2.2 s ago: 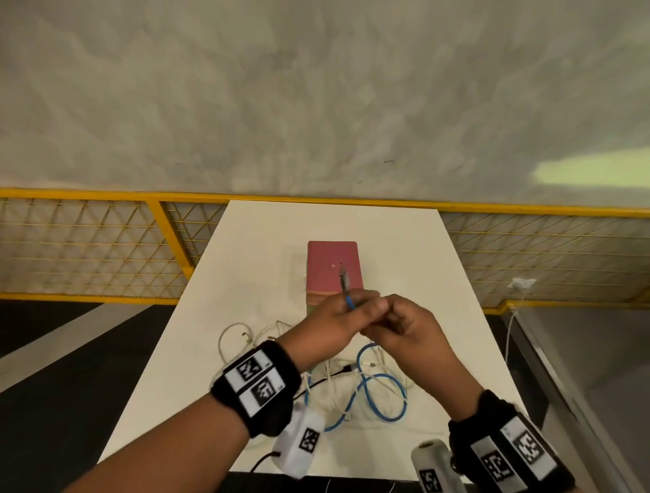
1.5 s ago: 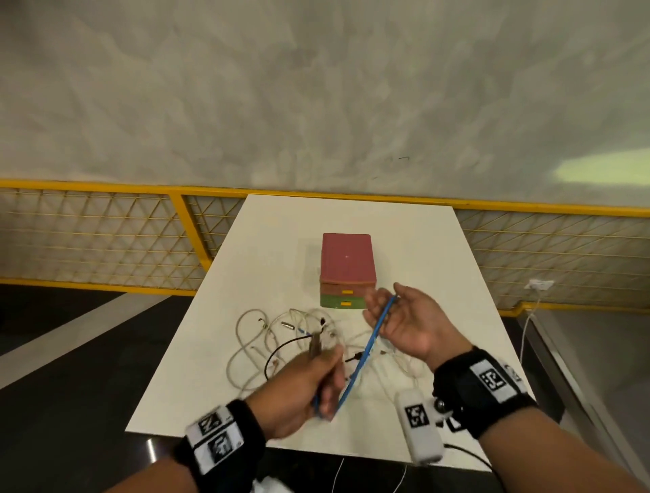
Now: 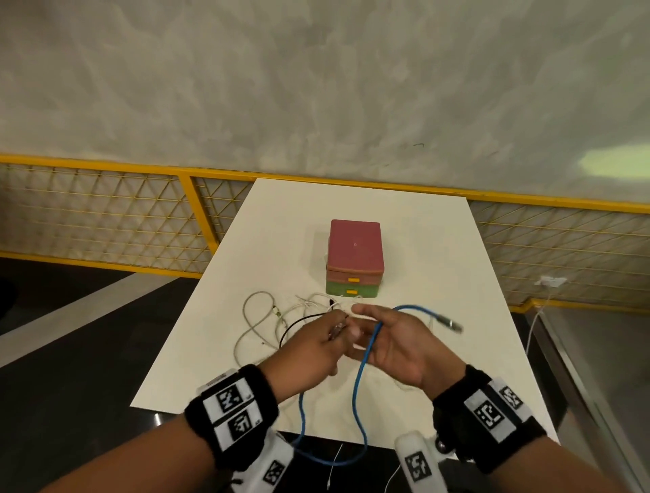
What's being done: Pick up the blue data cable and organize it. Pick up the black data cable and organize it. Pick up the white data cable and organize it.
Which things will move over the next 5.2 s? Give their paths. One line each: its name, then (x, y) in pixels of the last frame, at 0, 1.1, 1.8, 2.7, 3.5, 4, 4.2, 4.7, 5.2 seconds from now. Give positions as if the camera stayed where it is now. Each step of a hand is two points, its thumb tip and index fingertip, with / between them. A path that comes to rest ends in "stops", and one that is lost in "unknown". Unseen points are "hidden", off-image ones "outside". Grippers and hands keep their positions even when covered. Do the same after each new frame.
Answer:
blue data cable: (357, 407) (327, 361) (296, 348) (333, 356) (243, 437) (249, 457) (298, 373) (290, 379) (277, 363)
black data cable: (288, 328) (288, 328) (288, 328) (355, 319) (347, 320) (334, 388) (349, 393) (317, 378) (276, 351)
white data cable with green-tagged plug: (249, 323) (249, 323) (249, 323) (249, 323) (249, 323) (249, 323) (249, 323) (249, 323) (302, 344)
left hand: (355, 326)/(354, 337) (315, 259)/(344, 289) (312, 257)/(336, 280) (375, 231)/(388, 245) (324, 380)/(283, 395) (369, 293)/(364, 297) (356, 294)/(354, 301) (278, 242)/(311, 277) (279, 255)/(306, 281)
right hand: (361, 311)/(350, 312) (402, 313)/(396, 319) (376, 334)/(378, 328) (393, 228)/(389, 228) (376, 274)/(364, 273) (364, 257)/(349, 263) (373, 276)/(363, 280) (372, 454)/(361, 452) (319, 359)/(319, 364)

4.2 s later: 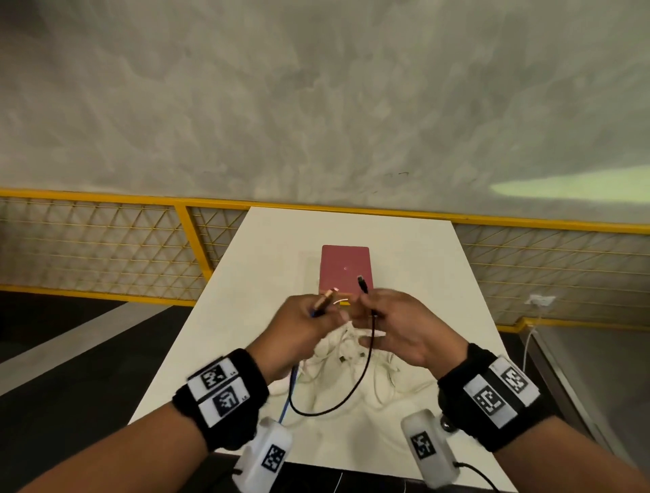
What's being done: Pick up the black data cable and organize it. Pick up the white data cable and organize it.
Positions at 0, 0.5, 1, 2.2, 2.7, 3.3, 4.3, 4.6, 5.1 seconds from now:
blue data cable: (289, 394) (281, 399) (269, 385) (252, 368) (276, 372) (309, 370) (308, 391) (268, 411) (255, 410)
black data cable: (335, 409) (315, 399) (279, 392) (260, 374) (284, 376) (317, 374) (307, 401) (280, 411) (282, 423)
white data cable with green-tagged plug: (243, 316) (243, 316) (299, 375) (292, 371) (331, 335) (338, 347) (316, 262) (303, 352) (309, 360)
left hand: (344, 316)/(342, 323) (269, 268)/(300, 301) (270, 281)/(296, 304) (264, 277)/(288, 295) (303, 277)/(322, 276) (325, 265)/(349, 277) (315, 267)/(317, 299) (288, 311)/(283, 341) (298, 302)/(297, 314)
right hand: (360, 298)/(350, 303) (365, 479)/(355, 478) (312, 383)/(312, 388) (316, 307)/(314, 307) (349, 306)/(347, 301) (331, 320)/(343, 339) (304, 339)/(311, 352) (318, 331)/(315, 332) (325, 310)/(312, 313)

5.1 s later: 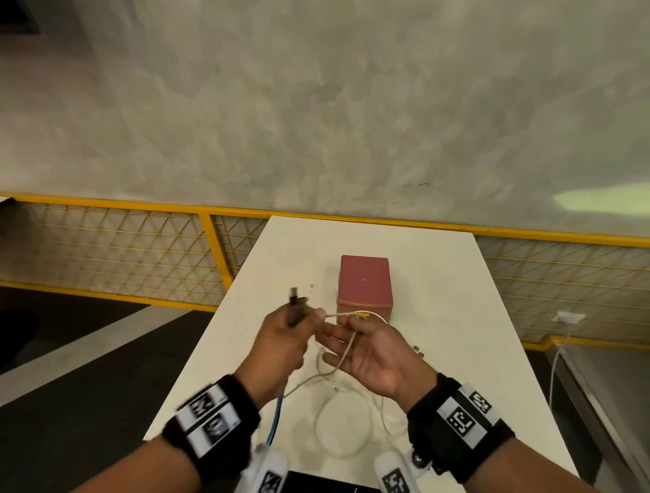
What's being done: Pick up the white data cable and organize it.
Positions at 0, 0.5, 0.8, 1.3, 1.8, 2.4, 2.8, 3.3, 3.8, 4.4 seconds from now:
blue data cable: (276, 419) (300, 462) (280, 456) (335, 433) (310, 492) (299, 469) (302, 462) (319, 423) (314, 393) (341, 382)
black data cable: (302, 433) (304, 446) (319, 443) (343, 440) (328, 450) (310, 461) (306, 450) (330, 426) (322, 396) (354, 383)
white data cable with green-tagged plug: (330, 371) (385, 350) (379, 352) (390, 362) (365, 388) (365, 443) (380, 479) (365, 448) (328, 407) (355, 411)
white data cable: hidden hidden hidden hidden hidden hidden hidden (406, 373) (406, 373) (401, 346)
left hand: (320, 312)/(318, 324) (360, 413)/(351, 406) (320, 379)/(306, 378) (364, 337)/(367, 345) outside/(295, 489) (370, 392)/(351, 396) (352, 404)/(339, 406) (336, 297)/(359, 320) (339, 299)/(361, 311) (386, 278)/(400, 290)
right hand: (346, 321)/(333, 324) (384, 297)/(379, 301) (388, 305)/(381, 311) (359, 312)/(339, 319) (384, 323)/(375, 328) (362, 356)/(351, 361) (388, 422)/(383, 422) outside (405, 384)/(402, 370) (415, 315)/(401, 317)

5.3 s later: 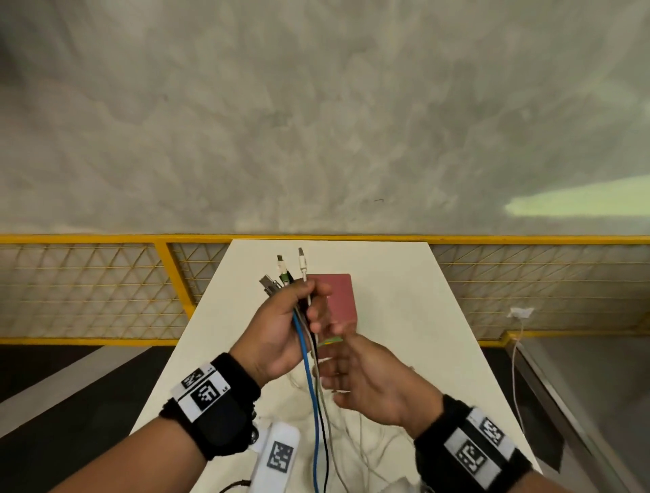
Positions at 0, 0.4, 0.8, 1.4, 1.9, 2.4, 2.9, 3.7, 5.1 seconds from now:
blue data cable: (312, 396) (269, 453) outside (271, 463) (240, 482) (249, 437) (284, 428) (320, 409) (331, 412)
black data cable: (323, 427) (280, 457) (278, 464) (276, 474) (245, 479) (245, 401) (287, 439) (327, 430) (338, 433)
white data cable with green-tagged plug: (329, 432) (294, 486) outside outside (277, 479) (259, 472) (281, 472) (311, 435) (331, 469)
white data cable: (321, 356) (327, 347) (346, 371) (336, 342) (351, 320) outside (256, 432) (308, 420) (302, 422)
white data cable: (387, 437) (387, 437) (387, 437) (387, 437) (387, 437) (387, 437) (387, 437) (393, 405) (341, 382)
left hand: (315, 282)/(330, 294) (288, 337)/(287, 372) (258, 405)/(259, 436) (322, 377)/(313, 378) (267, 388)/(261, 391) (252, 312)/(259, 322) (294, 307)/(314, 314) (331, 320)/(348, 332) (328, 299)/(346, 327)
right hand: (336, 323)/(322, 357) (347, 309)/(341, 311) (348, 313)/(339, 314) (333, 320)/(322, 325) (348, 303)/(340, 304) (375, 429)/(365, 437) outside (391, 377)/(399, 381) (355, 332)/(337, 351)

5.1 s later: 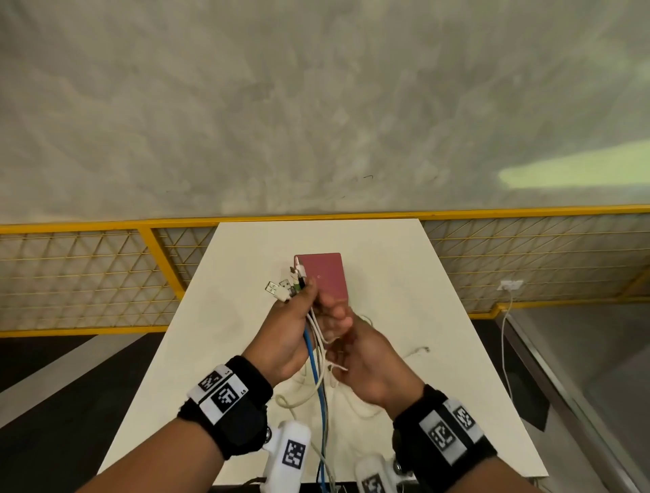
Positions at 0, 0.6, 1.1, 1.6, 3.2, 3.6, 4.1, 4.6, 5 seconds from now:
blue data cable: (320, 391) (244, 452) (270, 468) (270, 444) (261, 412) (269, 399) (287, 386) (318, 390) (311, 403)
black data cable: (327, 412) (252, 441) (266, 442) (279, 443) (270, 417) (283, 400) (302, 390) (333, 399) (324, 407)
white data cable with green-tagged plug: (320, 447) hidden hidden hidden (252, 429) (263, 413) (295, 395) (325, 400) (317, 413)
white data cable: (289, 403) hidden hidden hidden (230, 387) (244, 374) (266, 391) (298, 405) (292, 405)
white data cable: (330, 361) (333, 371) (348, 348) (331, 382) (339, 416) (312, 400) (333, 381) (352, 382) (354, 468)
white data cable: (414, 352) (414, 352) (414, 352) (414, 352) (414, 352) (414, 352) (407, 390) (339, 334) (344, 357)
left hand: (314, 279)/(332, 306) (281, 333)/(286, 355) (325, 402)/(315, 390) (315, 340)/(316, 344) (243, 273)/(267, 298) (261, 267)/(290, 298) (302, 281)/(331, 288) (319, 289)/(347, 299) (314, 291)/(326, 309)
right hand: (344, 310)/(325, 330) (345, 305)/(335, 307) (342, 310)/(331, 311) (330, 322)/(313, 321) outside (392, 381)/(410, 377) (392, 338)/(392, 335) (350, 343)/(337, 340) (358, 362)/(354, 357)

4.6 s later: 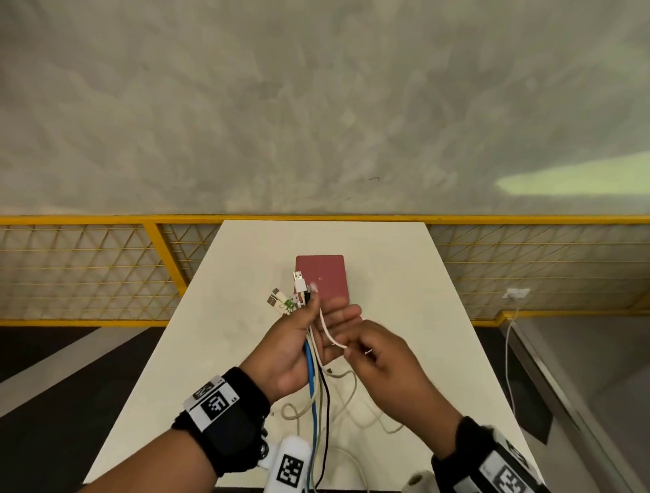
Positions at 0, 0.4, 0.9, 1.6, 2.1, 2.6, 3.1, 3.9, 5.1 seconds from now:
blue data cable: (313, 396) (304, 410) (284, 439) (278, 457) outside (284, 465) (258, 480) (268, 436) (303, 419)
black data cable: (328, 407) (318, 416) (294, 477) (289, 460) (293, 461) (298, 461) (266, 491) (277, 442) (315, 436)
white data cable with green-tagged plug: (320, 407) (311, 421) (289, 355) (319, 334) (281, 467) (322, 337) (299, 388) (272, 448) (309, 430)
white data cable: (291, 411) (285, 412) (269, 466) hidden hidden hidden hidden (250, 423) (284, 417)
white data cable: (347, 391) (346, 478) (332, 480) (337, 480) (340, 480) (329, 473) (319, 467) (300, 435) (340, 454)
white data cable: (335, 342) (338, 369) (349, 380) (313, 406) (330, 422) (326, 407) (358, 419) outside (311, 457)
white data cable: (335, 351) (335, 351) (335, 351) (335, 351) (335, 351) (335, 351) (335, 351) (335, 351) (308, 363)
left hand: (318, 293)/(347, 304) (312, 295)/(324, 314) (323, 355)/(303, 387) (341, 363)/(338, 357) outside (346, 363)/(343, 356) (321, 423)/(316, 423) (286, 309)/(301, 339) (307, 299)/(326, 310)
right hand: (348, 350)/(335, 346) (355, 369)/(351, 364) (369, 327)/(362, 336) (337, 333)/(313, 337) (361, 310)/(358, 308) (337, 321)/(319, 316) (370, 317)/(360, 319) (347, 413)/(355, 406) (312, 373)/(317, 381)

